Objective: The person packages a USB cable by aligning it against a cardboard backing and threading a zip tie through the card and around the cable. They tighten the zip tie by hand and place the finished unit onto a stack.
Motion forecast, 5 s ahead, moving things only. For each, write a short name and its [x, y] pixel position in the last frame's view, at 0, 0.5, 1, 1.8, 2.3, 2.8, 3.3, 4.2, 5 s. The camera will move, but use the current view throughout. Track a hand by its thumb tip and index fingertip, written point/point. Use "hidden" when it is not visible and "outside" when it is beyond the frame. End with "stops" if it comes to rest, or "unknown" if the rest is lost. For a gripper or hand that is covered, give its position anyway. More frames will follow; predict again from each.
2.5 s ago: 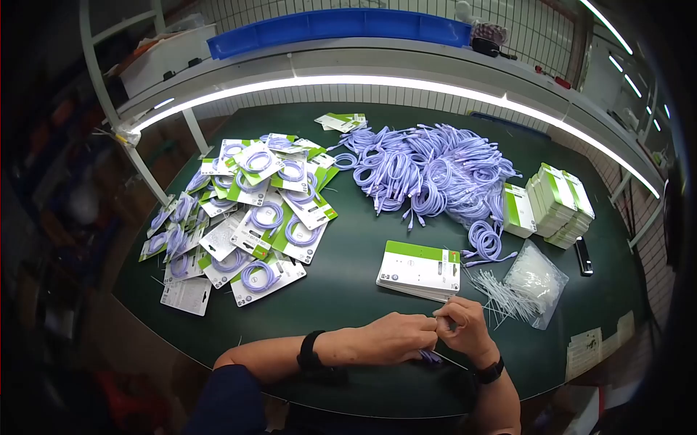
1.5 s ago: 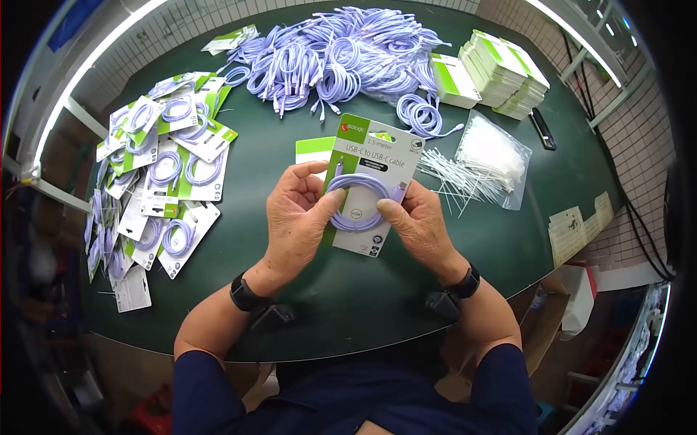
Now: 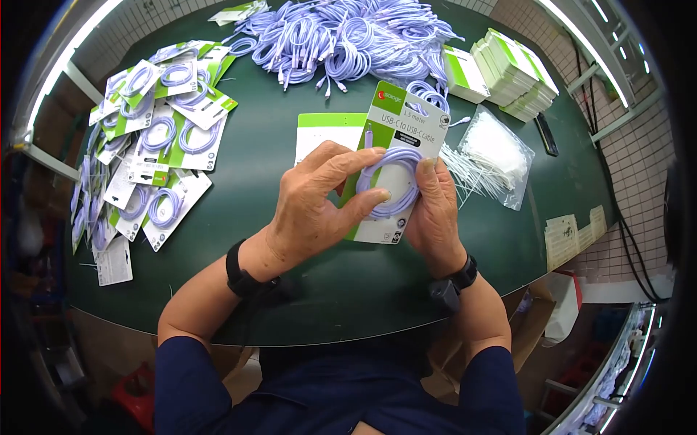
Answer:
green and white backing card: [394, 163] [387, 171] [391, 168] [394, 171] [387, 172] [409, 165] [397, 152] [382, 187] [372, 188]
coiled purple USB cable: [390, 183] [384, 191] [384, 178] [387, 184] [382, 185] [399, 175] [383, 167] [380, 202] [376, 192]
left hand: [373, 188]/[379, 153] [357, 174]/[363, 126] [381, 173]/[380, 143] [400, 177]/[406, 149] [394, 171]/[398, 154] [406, 169]/[395, 126] [371, 177]/[359, 159] [349, 191]/[350, 154] [372, 181]/[363, 149]
right hand: [427, 159]/[401, 144] [420, 163]/[394, 146] [425, 159]/[396, 147] [421, 159]/[395, 150] [402, 164]/[390, 155] [425, 155]/[407, 145] [422, 157]/[403, 147] [415, 183]/[428, 142] [399, 177]/[395, 163]

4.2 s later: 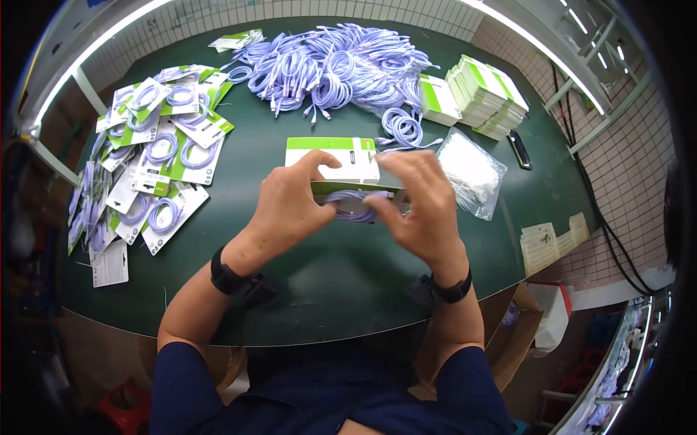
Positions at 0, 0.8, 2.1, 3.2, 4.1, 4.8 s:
green and white backing card: [354, 192] [347, 195] [317, 148] [320, 145] [321, 157] [321, 158]
coiled purple USB cable: [353, 206] [350, 199] [325, 157] hidden hidden hidden
white zip tie: hidden hidden hidden [400, 164] [399, 180] [375, 210]
left hand: [328, 199]/[329, 168] [346, 188]/[340, 164] [294, 146]/[301, 136] [329, 173]/[308, 157] [327, 182]/[314, 172] [326, 188]/[317, 181]
right hand: [380, 187]/[388, 153] [369, 186]/[366, 176] [419, 183]/[422, 178] [406, 165]/[406, 160] [397, 187]/[401, 180] [372, 224]/[383, 212]

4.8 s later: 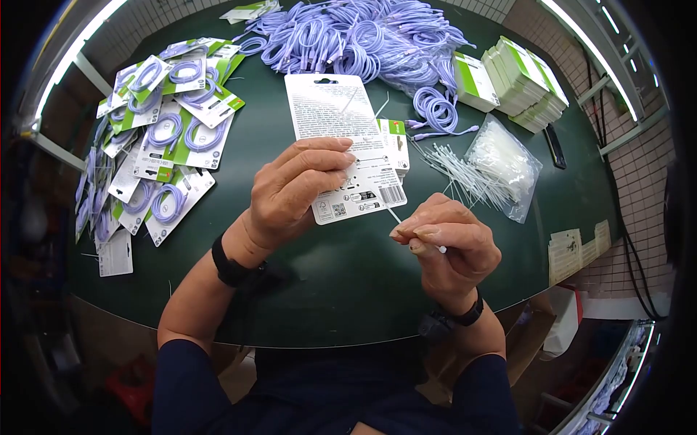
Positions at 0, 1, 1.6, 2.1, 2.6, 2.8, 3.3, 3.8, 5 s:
green and white backing card: [343, 149] [348, 155] [344, 225] [364, 209] [360, 211] [361, 213] [371, 215] [370, 201] [377, 213]
white zip tie: [409, 228] [393, 221] [440, 221] [368, 204] [363, 193] [364, 194] [381, 198] [382, 192] [386, 205]
left hand: [348, 186]/[336, 180] [360, 200]/[346, 192] [383, 236]/[381, 234] [347, 168]/[358, 150] [344, 165]/[355, 153] [347, 170]/[359, 155] [366, 190]/[372, 164] [370, 189]/[366, 158] [373, 201]/[373, 166]
right hand: [403, 243]/[420, 234] [387, 228]/[397, 217] [423, 227]/[440, 208] [383, 217]/[384, 215] [382, 217]/[368, 205] [377, 216]/[365, 204] [383, 201]/[392, 199] [386, 206]/[399, 206] [389, 214]/[405, 212]

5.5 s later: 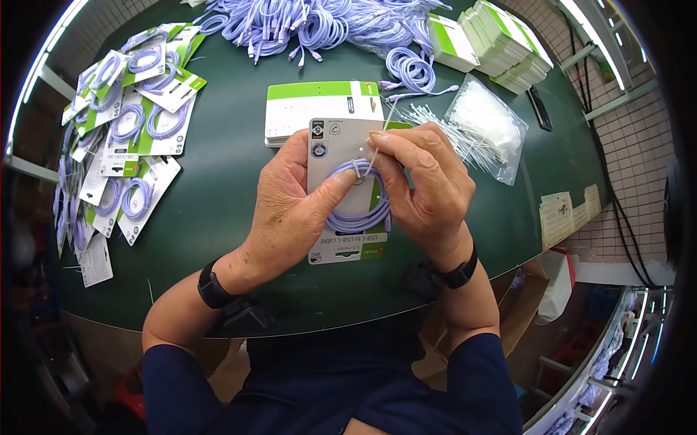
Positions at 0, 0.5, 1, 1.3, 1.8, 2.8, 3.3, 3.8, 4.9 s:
green and white backing card: [354, 190] [350, 185] [351, 185] [351, 185] [353, 186] [349, 186] [358, 187] [378, 211] [368, 212]
coiled purple USB cable: [355, 197] [351, 195] [351, 195] [351, 194] [351, 195] [346, 199] [353, 199] [377, 224] [358, 223]
white zip tie: [376, 150] [360, 175] [359, 174] [359, 174] [360, 172] [358, 177] [365, 174] [383, 208] [363, 202]
right hand: [373, 153]/[378, 138] [370, 183]/[365, 178] [369, 179]/[368, 175] [369, 178]/[367, 175] [370, 168]/[371, 161] [369, 165]/[366, 159] [411, 130]/[414, 109] [396, 165]/[385, 171] [357, 173]/[363, 169]

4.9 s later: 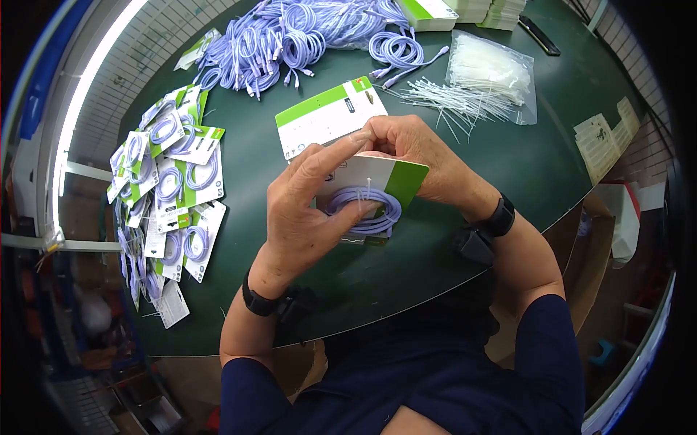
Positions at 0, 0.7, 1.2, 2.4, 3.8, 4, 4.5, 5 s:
green and white backing card: [370, 198] [384, 205] [384, 218] [371, 203] [337, 191] [345, 175] [348, 160] [347, 177]
coiled purple USB cable: [364, 210] [382, 213] [383, 226] [370, 216] [342, 195] [349, 175] [351, 166] [350, 178]
white zip tie: [367, 190] [370, 166] [373, 164] [387, 176] [324, 169] [334, 142] [339, 137] [336, 146]
left hand: [367, 202]/[359, 139] [375, 205]/[368, 179] [384, 210]/[338, 144] [379, 202]/[363, 182] [314, 146]/[308, 129] [323, 152]/[314, 131] [337, 156]/[340, 135] [323, 153]/[332, 138]
right hand: [354, 166]/[364, 160] [363, 137]/[369, 143] [370, 130]/[378, 130] [385, 149]/[402, 151] [346, 173]/[342, 154] [355, 145]/[350, 133] [361, 144]/[353, 126] [356, 150]/[347, 135]

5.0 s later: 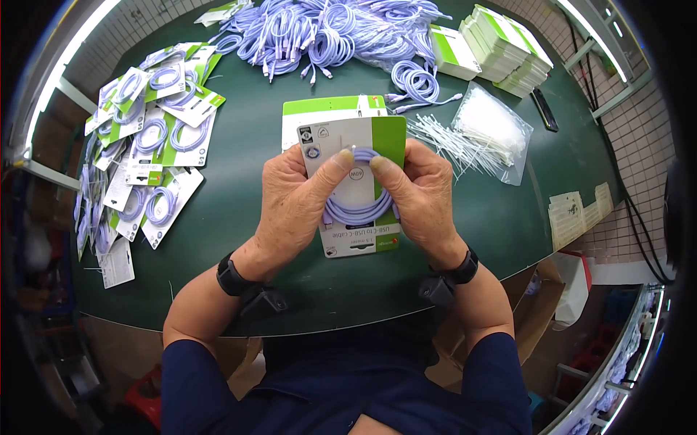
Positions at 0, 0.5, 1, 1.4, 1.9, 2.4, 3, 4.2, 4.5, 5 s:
green and white backing card: [355, 185] [369, 158] [372, 157] [370, 154] [376, 149] [372, 155] [382, 158] [321, 135] [338, 166] [382, 135]
coiled purple USB cable: [358, 187] [374, 155] [375, 158] [374, 155] [379, 150] [374, 156] [385, 145] [329, 148] [340, 190] [377, 152]
white zip tie: [354, 153] [374, 121] [371, 125] [372, 122] [378, 117] [371, 125] [383, 115] hidden hidden hidden
left hand: [344, 155]/[352, 144] [368, 168]/[343, 121] [369, 206]/[378, 182] [372, 199]/[376, 180] [382, 193]/[383, 174] [380, 192]/[378, 179] [382, 182]/[381, 170] [299, 126]/[285, 86] [337, 158]/[328, 101] [360, 161]/[345, 107]
right hand: [373, 163]/[366, 147] [394, 140]/[381, 131] [397, 140]/[384, 133] [397, 143]/[382, 134] [397, 139]/[389, 134] [419, 142]/[391, 161] [424, 132]/[400, 155] [429, 127]/[436, 86] [356, 181]/[356, 142] [400, 132]/[405, 111]

